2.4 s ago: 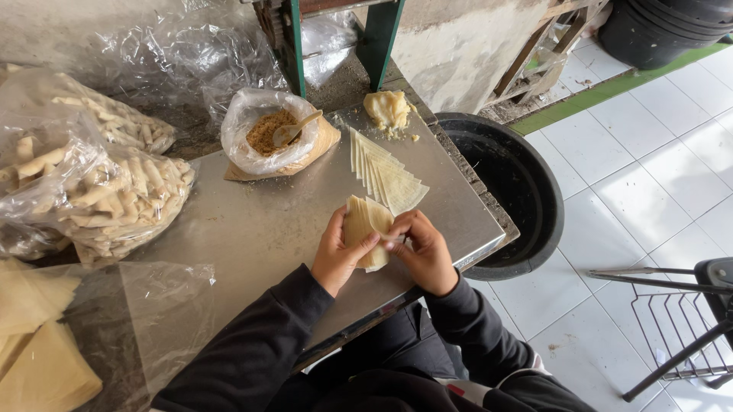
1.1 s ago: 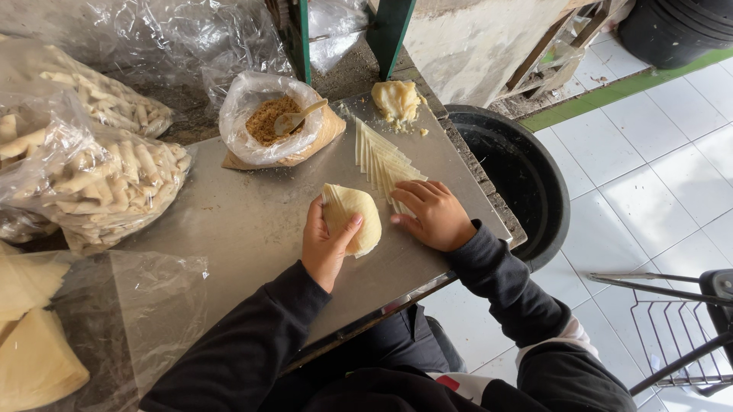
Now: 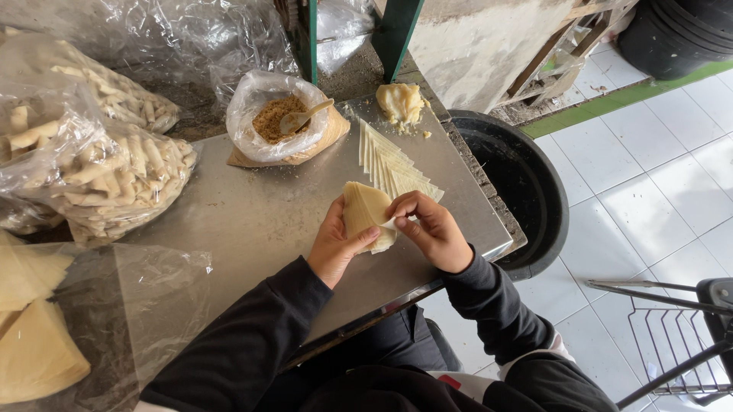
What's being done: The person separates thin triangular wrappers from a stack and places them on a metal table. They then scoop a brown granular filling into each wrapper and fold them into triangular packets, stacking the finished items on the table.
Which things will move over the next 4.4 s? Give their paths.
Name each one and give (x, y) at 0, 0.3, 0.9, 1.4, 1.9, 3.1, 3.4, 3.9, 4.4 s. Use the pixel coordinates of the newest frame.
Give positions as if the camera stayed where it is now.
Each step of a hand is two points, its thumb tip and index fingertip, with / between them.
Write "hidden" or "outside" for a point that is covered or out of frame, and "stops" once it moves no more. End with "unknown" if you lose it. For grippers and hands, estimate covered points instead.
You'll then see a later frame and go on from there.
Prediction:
thin triangular wrapper: (377, 207) (375, 207) (412, 189) (434, 178) (426, 194) (428, 198) (428, 198) (428, 198) hidden
thin triangular wrapper: hidden hidden hidden hidden hidden (379, 210) (384, 214) (454, 180) (430, 208)
right hand: (397, 222)/(396, 220) (390, 241)/(391, 227) (437, 185)/(419, 175) (459, 180)/(449, 169) (437, 212)/(417, 197) (400, 226)/(399, 221) (400, 231)/(401, 225) (466, 182)/(459, 169) (451, 219)/(426, 199)

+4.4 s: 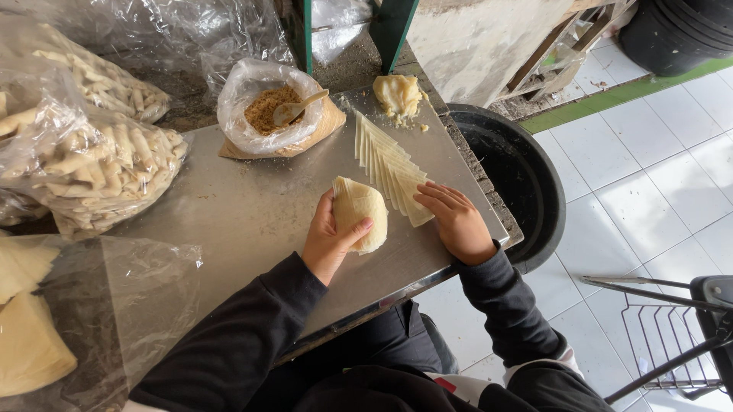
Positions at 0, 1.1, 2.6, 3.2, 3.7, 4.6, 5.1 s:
stack of triangular wrappers: (360, 213) (368, 214) (364, 209) (367, 210) (371, 213) (200, 247) (59, 312)
thin triangular wrapper: hidden (381, 212) (431, 207) (432, 206) (437, 214) (437, 214) hidden
thin triangular wrapper: hidden hidden hidden hidden (382, 210) (421, 217) (442, 221)
left hand: (369, 222)/(352, 187) (369, 230)/(359, 188) (368, 230)/(351, 182) (371, 232)/(353, 184) (377, 239)/(358, 188) (197, 265)/(176, 212) (78, 301)/(79, 314)
right hand: (444, 214)/(420, 193) (391, 254)/(394, 227) (441, 218)/(429, 211) (414, 244)/(415, 220) (397, 245)/(393, 236) (452, 218)/(444, 219) (453, 243)/(448, 236)

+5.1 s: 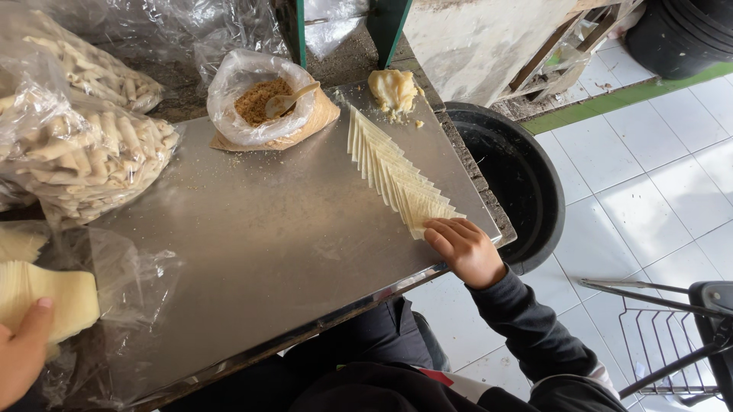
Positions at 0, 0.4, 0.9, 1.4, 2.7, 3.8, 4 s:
right hand: (436, 238)/(432, 231) (457, 181)/(438, 166) (389, 89)/(367, 73) (440, 115)/(410, 107) (400, 89)/(389, 75) (444, 172)/(419, 179) (449, 168)/(417, 181)

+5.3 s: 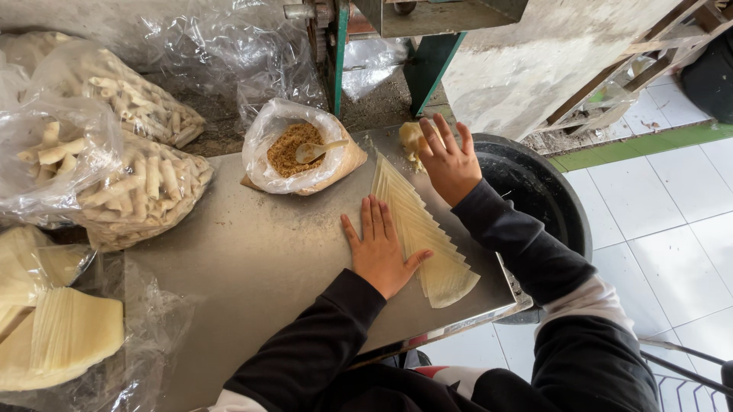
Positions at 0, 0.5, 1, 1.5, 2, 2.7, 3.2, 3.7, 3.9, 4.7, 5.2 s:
left hand: (430, 253)/(379, 203) (428, 251)/(381, 204) (428, 250)/(385, 204) (425, 249)/(383, 204) (425, 251)/(383, 206) (430, 259)/(384, 212) (436, 271)/(396, 225) (438, 275)/(395, 229) (440, 277)/(394, 231) (454, 303)/(420, 254) (461, 346)/(442, 298)
right hand: (431, 156)/(427, 150) (433, 200)/(401, 186) (423, 196)/(392, 195) (404, 156)/(375, 148) (412, 176)/(383, 156) (440, 202)/(400, 186) (436, 229)/(411, 209) (451, 237)/(424, 216) (477, 252)/(439, 234) (461, 184)/(434, 169) (477, 270)/(438, 260)

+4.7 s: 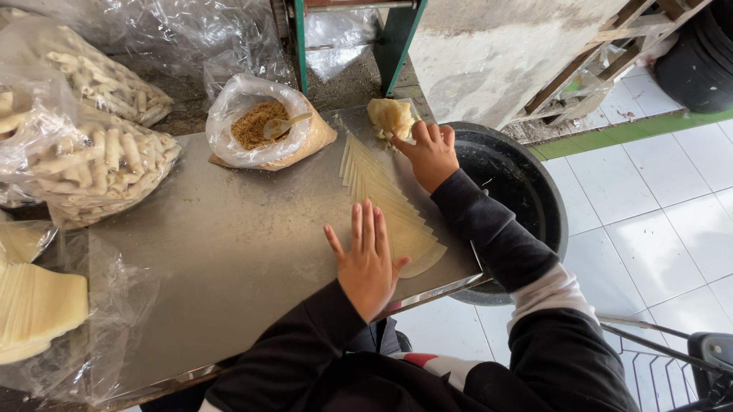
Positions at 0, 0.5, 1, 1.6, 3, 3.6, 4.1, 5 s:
thin triangular wrapper: (420, 252) (420, 252) (420, 252) (412, 234) (290, 264) (296, 262) (297, 260) (298, 266)
left hand: (409, 257)/(376, 212) (417, 299)/(399, 255) (408, 287)/(401, 266) (408, 272)/(404, 256) (245, 301)/(228, 292) (257, 289)/(247, 289) (264, 288)/(262, 276) (252, 297)/(248, 287)
right hand: (418, 150)/(392, 136) (433, 229)/(396, 220) (434, 237)/(414, 221) (417, 229)/(414, 224) (307, 296)/(263, 262) (306, 289)/(264, 252) (303, 295)/(272, 255) (321, 292)/(276, 283)

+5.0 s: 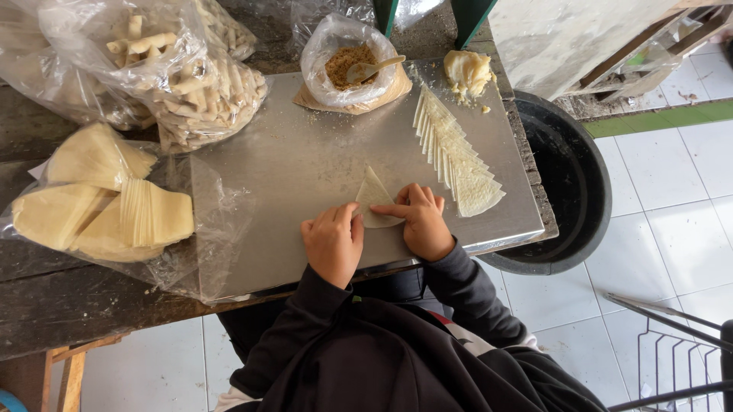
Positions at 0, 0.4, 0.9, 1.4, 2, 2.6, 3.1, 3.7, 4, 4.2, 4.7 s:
thin triangular wrapper: (377, 203) (389, 196) (396, 157) (401, 157) (376, 173) (373, 126) (367, 160) stops
small plastic spoon: (370, 70) (370, 70) (370, 70) (370, 70) (370, 70) (370, 70) (370, 70) (354, 58) (352, 59) (352, 58) (364, 60)
left hand: (360, 215)/(357, 206) (359, 216)/(356, 215) (362, 201)/(350, 183) (387, 168)/(380, 165) (372, 161)/(366, 156) (353, 133)/(348, 126) (347, 172)/(342, 162) (340, 170)/(334, 158) stops
right hand: (413, 219)/(376, 207) (428, 191)/(404, 184) (427, 159)/(416, 149) (417, 181)/(416, 166) (364, 208)/(394, 176) (403, 126)/(400, 120) (391, 77)/(408, 44) (338, 44)/(334, 40) (343, 50)/(339, 49) (350, 40)/(346, 42) (375, 29)/(364, 31)

